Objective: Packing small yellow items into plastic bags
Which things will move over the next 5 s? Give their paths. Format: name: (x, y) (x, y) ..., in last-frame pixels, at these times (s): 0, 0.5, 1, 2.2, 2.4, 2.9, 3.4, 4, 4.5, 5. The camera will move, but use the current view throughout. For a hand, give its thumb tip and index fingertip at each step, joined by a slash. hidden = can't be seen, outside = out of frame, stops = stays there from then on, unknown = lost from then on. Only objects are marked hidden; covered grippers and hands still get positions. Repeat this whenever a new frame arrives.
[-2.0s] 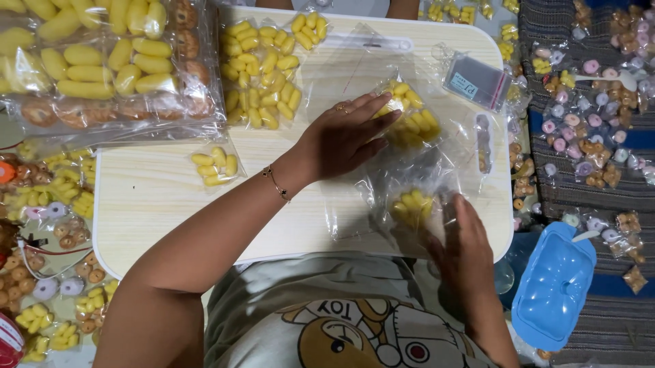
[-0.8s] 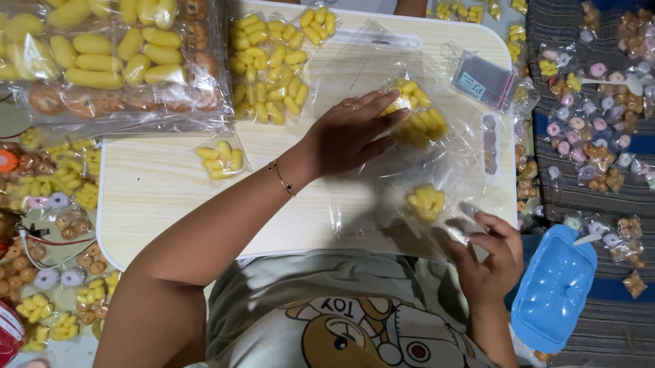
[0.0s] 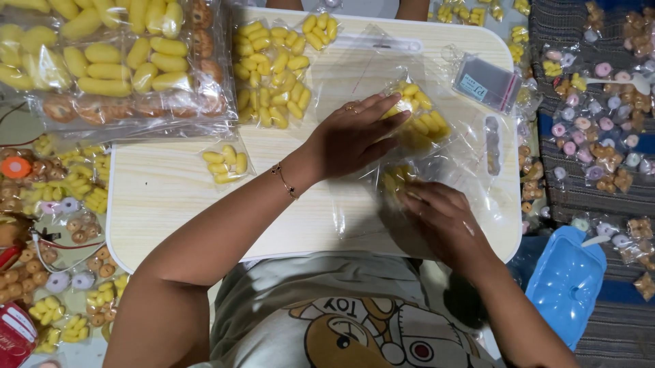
small packet of yellow pieces: (397, 179) (383, 163) (388, 162) (391, 160) (391, 159) (393, 154) (395, 149) (391, 149) stops
large clear plastic bag partly filled with yellow packets: (425, 164) (421, 162) (422, 164) (425, 162) (424, 162) (425, 161) (425, 160) (421, 157) (420, 159) (412, 162)
left hand: (394, 143)/(405, 117) (393, 136)/(408, 117) (391, 141)/(402, 127) (387, 144)/(408, 122) (388, 143)/(408, 122) (387, 144)/(407, 122) (387, 142)/(408, 118) (387, 142)/(406, 118) (386, 139)/(404, 117) (382, 76)/(388, 37)
right hand: (409, 210)/(400, 195) (382, 177)/(378, 161) (396, 187)/(395, 163) (397, 174)/(392, 159) (394, 176)/(388, 166) (393, 177)/(389, 162) (400, 176)/(399, 147) (406, 180)/(402, 138) (419, 213)/(421, 165) (549, 242)/(550, 210)

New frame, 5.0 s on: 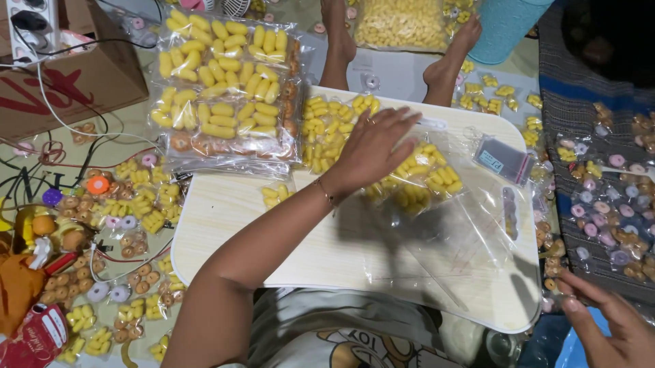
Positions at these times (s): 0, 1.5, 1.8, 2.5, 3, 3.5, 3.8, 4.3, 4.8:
small packet of yellow pieces: (365, 106) (382, 241) (388, 239) (376, 246) (390, 232) (391, 247) (394, 245) (388, 242) (388, 249)
left hand: (413, 142)/(419, 116) (382, 244)/(378, 220) (387, 247)/(384, 228) (371, 232)/(376, 234) (386, 242)/(381, 243) (390, 248)/(378, 240) (392, 248)/(389, 248) (378, 237)/(379, 239) (382, 235)/(388, 236)
right hand: (560, 299)/(561, 270) (392, 258)/(395, 238) (396, 253)/(396, 245) (392, 253)/(394, 241) (399, 247)/(399, 243) (390, 254)/(398, 244) (408, 247)/(404, 241) (393, 253)/(395, 251) (404, 249)/(396, 237)

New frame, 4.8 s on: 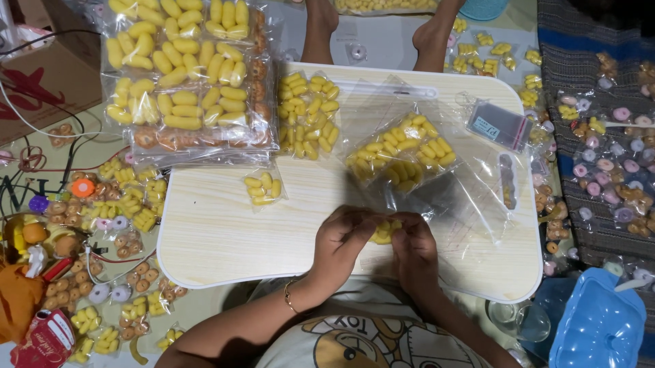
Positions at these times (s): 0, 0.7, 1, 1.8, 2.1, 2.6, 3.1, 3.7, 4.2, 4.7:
small packet of yellow pieces: (384, 231) (375, 237) (377, 238) (524, 271) (497, 240) (475, 235) (496, 241) (503, 245) (615, 255) (564, 260)
left hand: (374, 219)/(381, 219) (366, 215)/(376, 214) (366, 221)/(379, 220) (454, 247)/(468, 219) (466, 259)/(482, 222) (405, 166)/(423, 140) (406, 164)/(424, 140) (407, 168)/(425, 145) (407, 167)/(426, 143) (456, 252)/(462, 234)
right hand: (400, 229)/(392, 218) (403, 226)/(397, 232) (389, 260)/(391, 236) (547, 279)/(540, 265) (511, 265)/(508, 244) (473, 264)/(484, 234) (519, 258)/(519, 247) (508, 264)/(525, 245) (622, 261)/(618, 256) (563, 274)/(581, 267)

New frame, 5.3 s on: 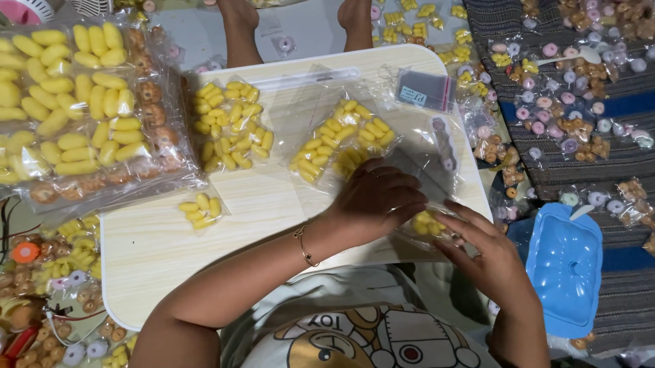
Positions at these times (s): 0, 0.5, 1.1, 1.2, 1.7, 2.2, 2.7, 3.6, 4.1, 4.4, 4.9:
small packet of yellow pieces: (429, 223) (412, 208) (395, 194) (394, 202) (382, 206) (363, 172) (353, 176) (349, 171) (346, 169) (352, 165) (360, 160)
left hand: (419, 204)/(421, 200) (386, 171)/(393, 145) (355, 156)/(368, 137) (355, 157)/(369, 138) (356, 155)/(368, 137) (354, 157)/(367, 137) (357, 159)/(365, 135) (355, 152)/(365, 128) stops
right hand: (442, 248)/(437, 217) (428, 226)/(419, 203) (401, 218)/(400, 200) (399, 222)/(401, 206) (393, 223)/(401, 213) (371, 192)/(377, 184) (356, 200)/(353, 167) (372, 186)/(363, 176) (372, 182)/(365, 163) (374, 190)/(363, 159) (383, 200)/(376, 190)

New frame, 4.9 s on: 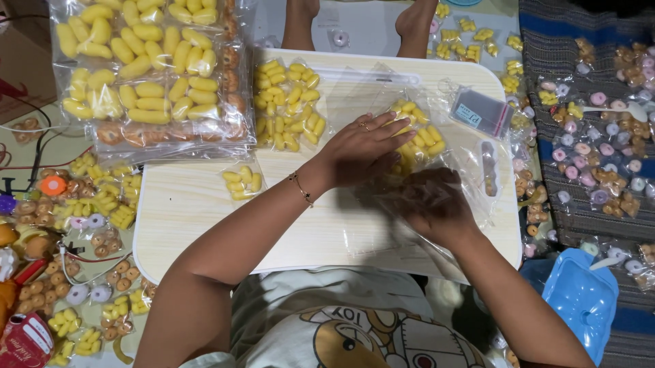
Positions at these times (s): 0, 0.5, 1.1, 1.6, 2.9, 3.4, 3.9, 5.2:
small packet of yellow pieces: (402, 166) (411, 157) hidden hidden hidden hidden (400, 146) (400, 146)
small packet of yellow pieces: (242, 182) (242, 182) (242, 182) (242, 182) (242, 182) (242, 182) (242, 182) (256, 179)
left hand: (395, 158)/(411, 136) (395, 160)/(412, 140) (398, 163)/(414, 148) (398, 165)/(414, 148) (399, 165)/(415, 148) (401, 160)/(419, 133) (364, 182)/(381, 159) (259, 198)/(252, 171)
right hand: (411, 209)/(406, 198) (395, 191)/(399, 189) (410, 187)/(403, 181) (413, 190)/(418, 188) (399, 193)/(395, 189) (474, 244)/(466, 218) (530, 232)/(528, 224) (349, 258)/(344, 255)

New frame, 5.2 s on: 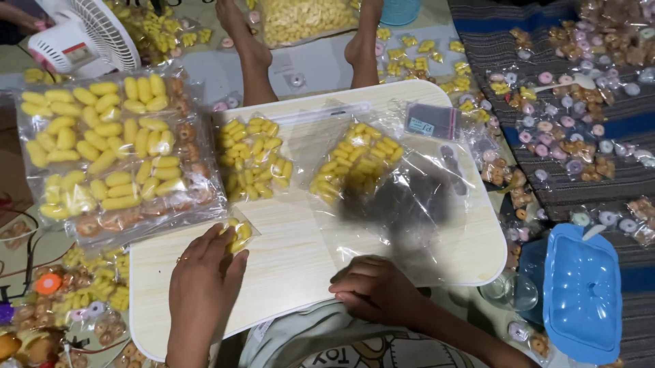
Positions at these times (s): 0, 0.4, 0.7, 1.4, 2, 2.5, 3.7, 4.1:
small packet of yellow pieces: (237, 235) (273, 243) (327, 262) (329, 262) (325, 272) (332, 252) (348, 255) (466, 271)
left hand: (241, 254)/(230, 230) (264, 261)/(269, 240) (310, 270)/(324, 256) (323, 272)/(321, 267) (330, 288)/(322, 274) (313, 255)/(315, 246) (305, 242)/(318, 230) (400, 221)/(402, 204)
right hand: (337, 294)/(332, 291) (342, 289)/(337, 289) (346, 282)/(345, 245) (338, 261)/(337, 267) (338, 266)/(331, 256) (351, 254)/(343, 251) (354, 265)/(353, 248) (461, 265)/(453, 245)

